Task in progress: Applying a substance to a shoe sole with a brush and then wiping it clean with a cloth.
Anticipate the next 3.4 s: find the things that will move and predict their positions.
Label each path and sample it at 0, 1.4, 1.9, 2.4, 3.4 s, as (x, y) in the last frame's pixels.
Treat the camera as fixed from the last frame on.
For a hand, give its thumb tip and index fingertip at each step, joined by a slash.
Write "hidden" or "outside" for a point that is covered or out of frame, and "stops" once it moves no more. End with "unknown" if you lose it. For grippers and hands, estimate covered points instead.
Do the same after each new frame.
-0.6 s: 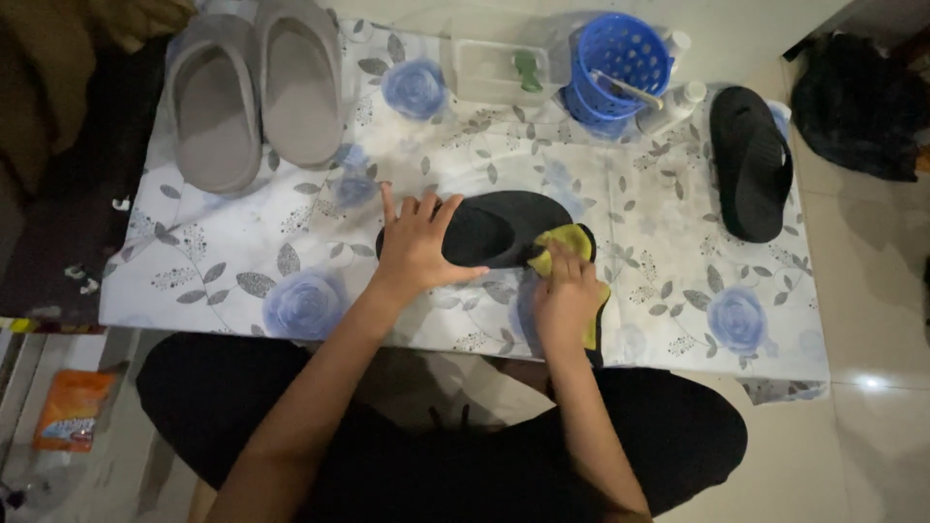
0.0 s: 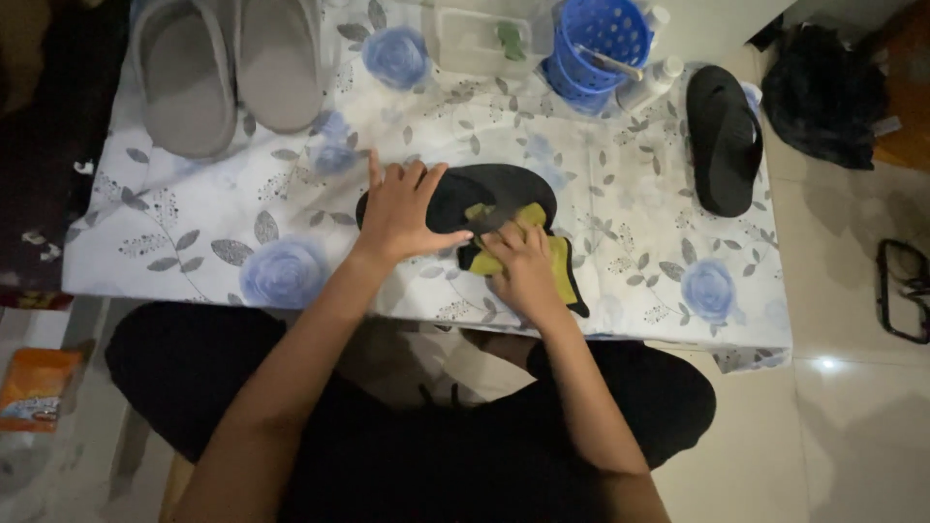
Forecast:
black flip-flop: (458, 200) (462, 228) (461, 224) (459, 222) (456, 229)
yellow cloth with black trim: (525, 253) (547, 236) (543, 228) (519, 201) (526, 219)
left hand: (465, 237)/(444, 167) (447, 205)/(449, 185) stops
right hand: (497, 273)/(483, 239) (550, 239)/(557, 230) (556, 229)/(560, 214) (516, 225)/(518, 219) (513, 231)/(530, 233)

